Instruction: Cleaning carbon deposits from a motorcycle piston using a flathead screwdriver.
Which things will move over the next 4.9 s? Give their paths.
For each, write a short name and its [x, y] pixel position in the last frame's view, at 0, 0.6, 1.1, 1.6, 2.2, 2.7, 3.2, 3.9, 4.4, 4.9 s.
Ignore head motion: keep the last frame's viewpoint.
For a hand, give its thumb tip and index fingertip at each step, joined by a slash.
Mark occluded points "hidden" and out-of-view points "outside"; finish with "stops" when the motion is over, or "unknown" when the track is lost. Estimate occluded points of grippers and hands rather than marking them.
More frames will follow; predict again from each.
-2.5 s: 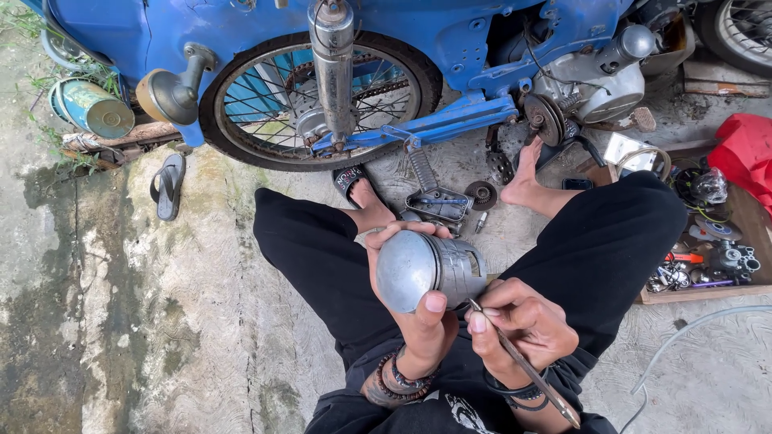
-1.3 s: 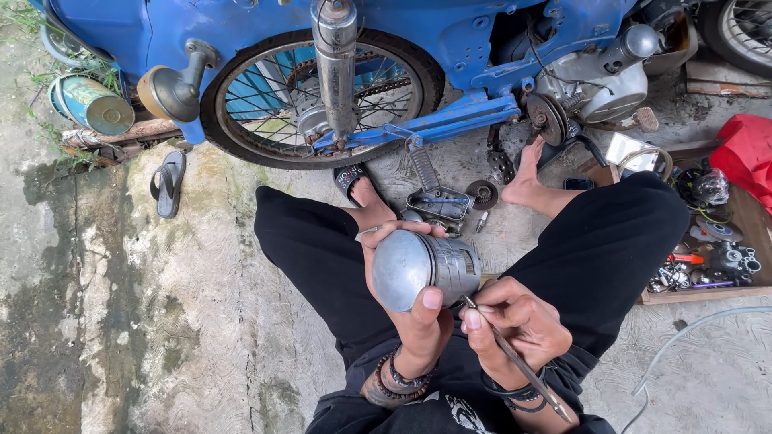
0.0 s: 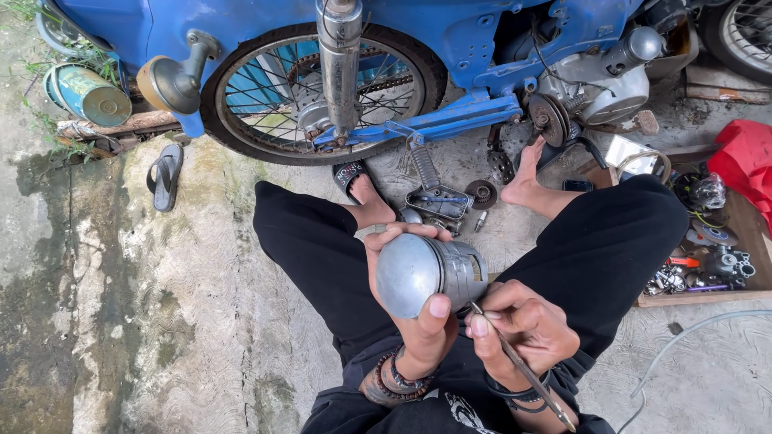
silver metal piston: [431, 276] [440, 266] [443, 259] [440, 273] [441, 278] [443, 280] [432, 276] [424, 277] stops
thin metal flathead screwdriver: [522, 365] [541, 364] [544, 359] [540, 363] [538, 368] [540, 370] [528, 364] [515, 362] stops
left hand: [443, 298]/[401, 229] [422, 277]/[417, 215] [431, 270]/[417, 206] [448, 302]/[405, 227] [460, 310]/[407, 233] [460, 313]/[408, 234] [450, 301]/[400, 231] [442, 303]/[392, 232] stops
right hand: [475, 321]/[505, 341] [501, 326]/[526, 324] [495, 325]/[511, 316] [490, 327]/[515, 324] [488, 323]/[512, 331] [493, 327]/[518, 337] [479, 324]/[512, 339] [472, 323]/[501, 340] [477, 325]/[503, 338] [477, 324]/[511, 340]

